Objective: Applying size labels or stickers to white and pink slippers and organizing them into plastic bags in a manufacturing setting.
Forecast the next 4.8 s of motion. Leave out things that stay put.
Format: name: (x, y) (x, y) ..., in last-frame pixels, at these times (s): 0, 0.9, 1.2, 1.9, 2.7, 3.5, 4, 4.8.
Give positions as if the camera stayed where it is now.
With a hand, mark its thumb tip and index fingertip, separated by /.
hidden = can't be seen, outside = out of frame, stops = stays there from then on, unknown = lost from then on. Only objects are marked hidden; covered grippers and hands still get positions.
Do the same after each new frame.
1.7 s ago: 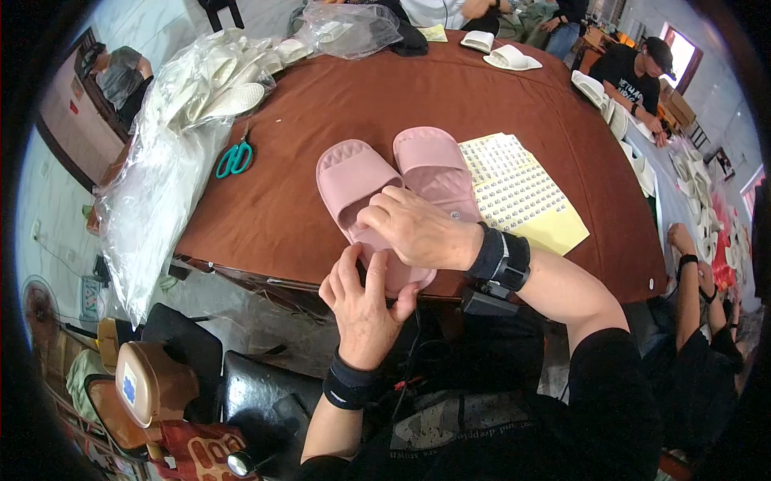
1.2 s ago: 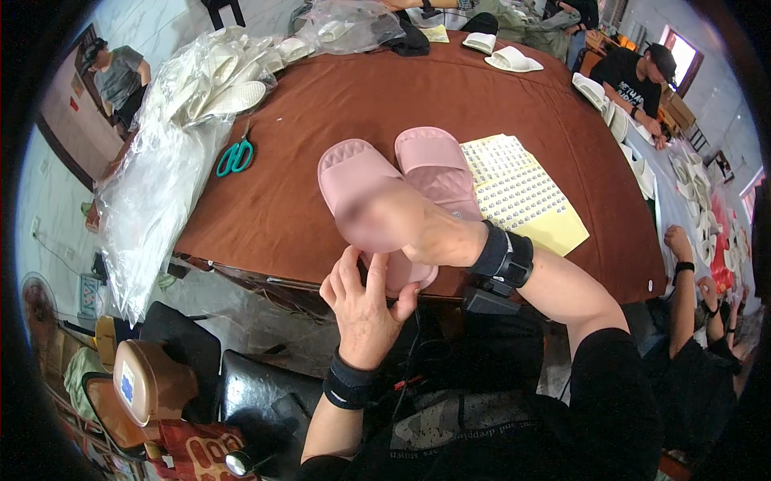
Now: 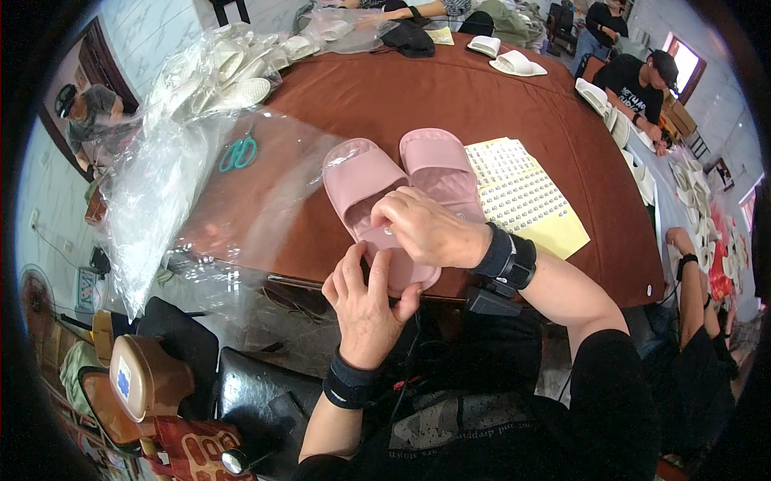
bunch of clear plastic bags: (157, 204) (157, 204) (157, 204) (157, 204) (162, 215) (175, 219) (174, 187) (167, 246)
right hand: (395, 224)/(381, 220) (399, 221)/(388, 211) (398, 222)/(387, 213) (397, 225)/(387, 215) (403, 226)/(396, 217) (398, 221)/(391, 212) (395, 230)/(385, 218) (496, 98)/(490, 66)

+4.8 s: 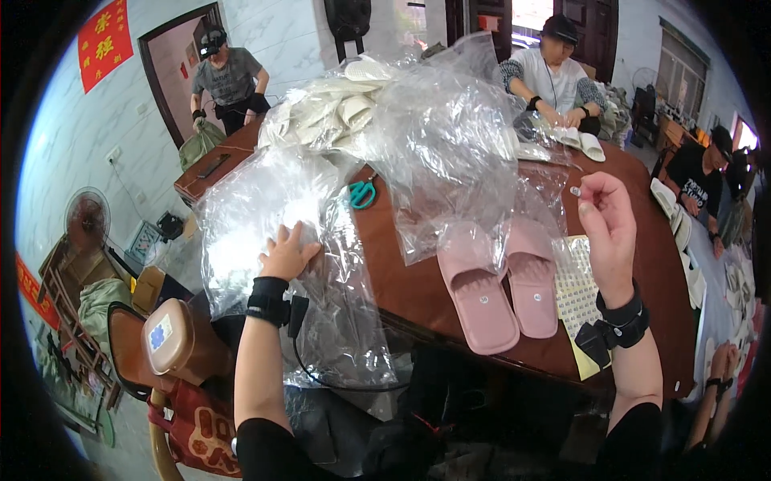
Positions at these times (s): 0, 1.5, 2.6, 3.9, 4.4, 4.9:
bunch of clear plastic bags: (277, 247) (292, 241) (295, 238) (285, 226) stops
single clear plastic bag: (518, 204) (518, 204) (518, 204) (577, 172) (578, 102) (458, 191)
round white size sticker: (575, 191) (406, 345) (433, 325) stops
left hand: (319, 247)/(299, 226) (314, 232)/(303, 216) (312, 235)/(302, 217) (318, 240)/(310, 225) (316, 236)/(305, 224) (316, 234)/(305, 221)
right hand: (584, 208)/(584, 181) (424, 375)/(425, 354) (442, 387)/(432, 372) (622, 166)/(614, 154) (588, 127)/(576, 105) (480, 229)/(463, 223)

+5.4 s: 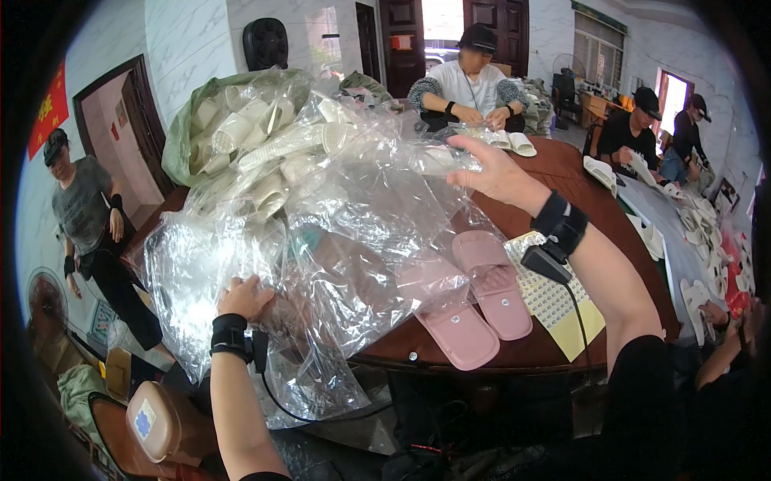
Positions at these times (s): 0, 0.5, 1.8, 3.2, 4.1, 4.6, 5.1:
bunch of clear plastic bags: (247, 289) (249, 284) (237, 321) (254, 227) stops
single clear plastic bag: (392, 204) (361, 212) hidden hidden hidden hidden hidden
left hand: (271, 293)/(256, 279) (275, 292)/(258, 280) (255, 276)/(240, 265) (193, 415)/(179, 392) (452, 380)/(457, 360) (478, 369)/(484, 347) (480, 360)/(485, 343)
right hand: (449, 189)/(447, 147) (407, 218)/(407, 206) (296, 288)/(294, 292) (308, 290)/(315, 277) (540, 227)/(527, 227) (551, 253)/(538, 255) (500, 291)/(487, 290)

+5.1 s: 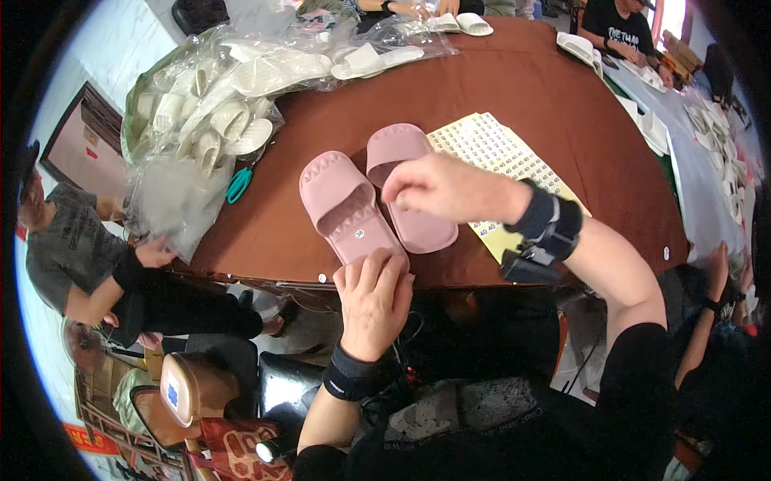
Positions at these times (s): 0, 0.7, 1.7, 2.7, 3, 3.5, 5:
round white size sticker: (426, 202) (426, 202) (426, 202) (428, 200) (428, 200) (439, 193) (442, 202)
left hand: (404, 278)/(402, 258) (421, 257)/(417, 228) (425, 253)/(420, 233) stops
right hand: (402, 195)/(391, 196) (438, 186)/(422, 182) (434, 195)/(419, 189) (431, 192)/(418, 181) (427, 192)/(417, 185) (437, 188)/(428, 180) (446, 195)/(426, 184)

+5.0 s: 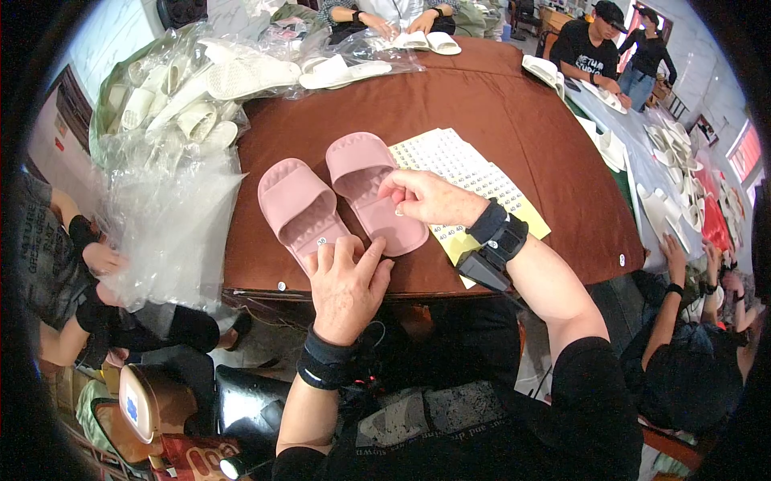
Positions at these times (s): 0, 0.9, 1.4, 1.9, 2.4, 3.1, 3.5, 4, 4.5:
pink slipper: (305, 218) (300, 227) (403, 193) stops
bunch of clear plastic bags: (169, 228) (169, 228) (169, 228) (169, 228) (258, 132) (172, 164) (256, 130) (296, 118) (304, 152)
left hand: (383, 264)/(380, 244) (354, 289)/(351, 263) (277, 289)/(261, 271) (284, 267)/(268, 237) (213, 248)/(262, 215) (209, 239)/(267, 207) (250, 185)/(276, 173) (258, 222)/(270, 208) (231, 255)/(242, 242)
right hand: (403, 207)/(384, 195) (403, 197)/(394, 188) (405, 190)/(388, 179) (388, 234)/(368, 204) (391, 9)/outside (254, 150)/(230, 97) (315, 211)/(301, 183) (387, 59)/(398, 37) (421, 73)/(440, 81)

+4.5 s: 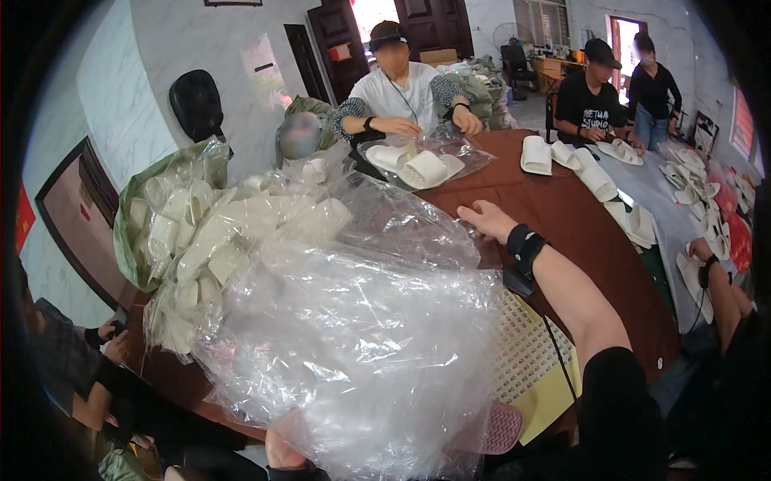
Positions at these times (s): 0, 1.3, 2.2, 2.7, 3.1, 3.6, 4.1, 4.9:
bunch of clear plastic bags: (361, 349) (349, 366) (314, 300) (361, 148) (458, 145) (546, 120) (676, 186) (576, 218)
left hand: (293, 415)/(301, 400) (287, 411)/(300, 405) (286, 391)/(287, 384) (337, 251)/(338, 242) (398, 201)/(398, 197) (511, 175)/(511, 154) (671, 207)/(674, 206) (541, 282)/(545, 276)
right hand: (458, 208)/(475, 204) (409, 238)/(401, 234) (417, 278)/(413, 291) (444, 250)/(428, 268) (571, 179)/(561, 182) (605, 206)/(618, 137) (702, 210)/(692, 188) (597, 261)/(572, 241)

